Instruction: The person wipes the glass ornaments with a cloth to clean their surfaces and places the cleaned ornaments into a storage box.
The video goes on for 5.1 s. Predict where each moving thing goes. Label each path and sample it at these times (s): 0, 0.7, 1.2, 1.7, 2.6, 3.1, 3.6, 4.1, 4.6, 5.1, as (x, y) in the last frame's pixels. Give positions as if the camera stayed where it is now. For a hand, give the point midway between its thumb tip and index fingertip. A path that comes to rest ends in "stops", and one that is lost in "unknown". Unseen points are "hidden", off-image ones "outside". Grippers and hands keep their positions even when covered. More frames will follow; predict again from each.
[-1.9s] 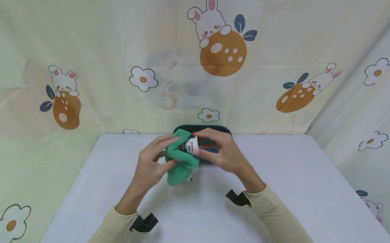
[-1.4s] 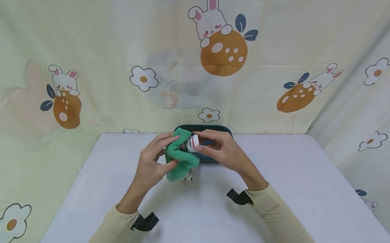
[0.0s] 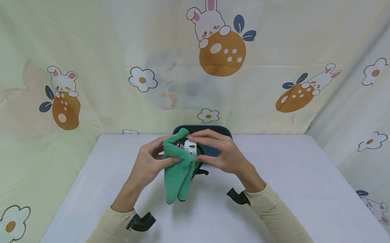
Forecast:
green cleaning cloth: (179, 165) (179, 161) (178, 157) (180, 158) (180, 162) (181, 163) (184, 165) (177, 156) (180, 154) (181, 154)
snow globe with red figure: (185, 147) (187, 145) (189, 144) (189, 144) (189, 145) (192, 143) (190, 141) (192, 142) (191, 142) (189, 141)
left hand: (186, 147) (185, 146) (184, 145) (186, 146) (187, 145) (187, 147) (189, 146) (181, 141) (185, 139) (184, 139)
right hand: (199, 149) (199, 144) (202, 141) (201, 144) (202, 147) (202, 143) (198, 141) (202, 141) (201, 145) (201, 146)

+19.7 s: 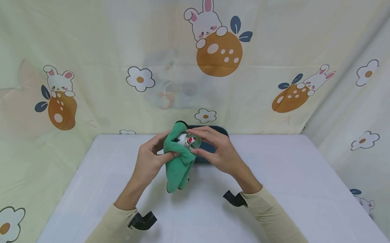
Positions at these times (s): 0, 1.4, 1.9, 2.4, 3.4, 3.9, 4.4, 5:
green cleaning cloth: (179, 157) (164, 166) (154, 168) (145, 172) (144, 170) (152, 163) (159, 158) (166, 154)
snow globe with red figure: (190, 140) (204, 144) (209, 141) (211, 142) stops
snow globe with pale figure: (183, 175) (183, 175) (183, 175) (183, 175) (183, 175) (183, 175) (182, 173) (190, 170)
left hand: (184, 141) (170, 151) (159, 154) (152, 156) (150, 155) (157, 151) (164, 147) (171, 143)
right hand: (197, 142) (211, 143) (215, 139) (215, 140) (212, 139) (199, 162) (188, 172) (195, 167)

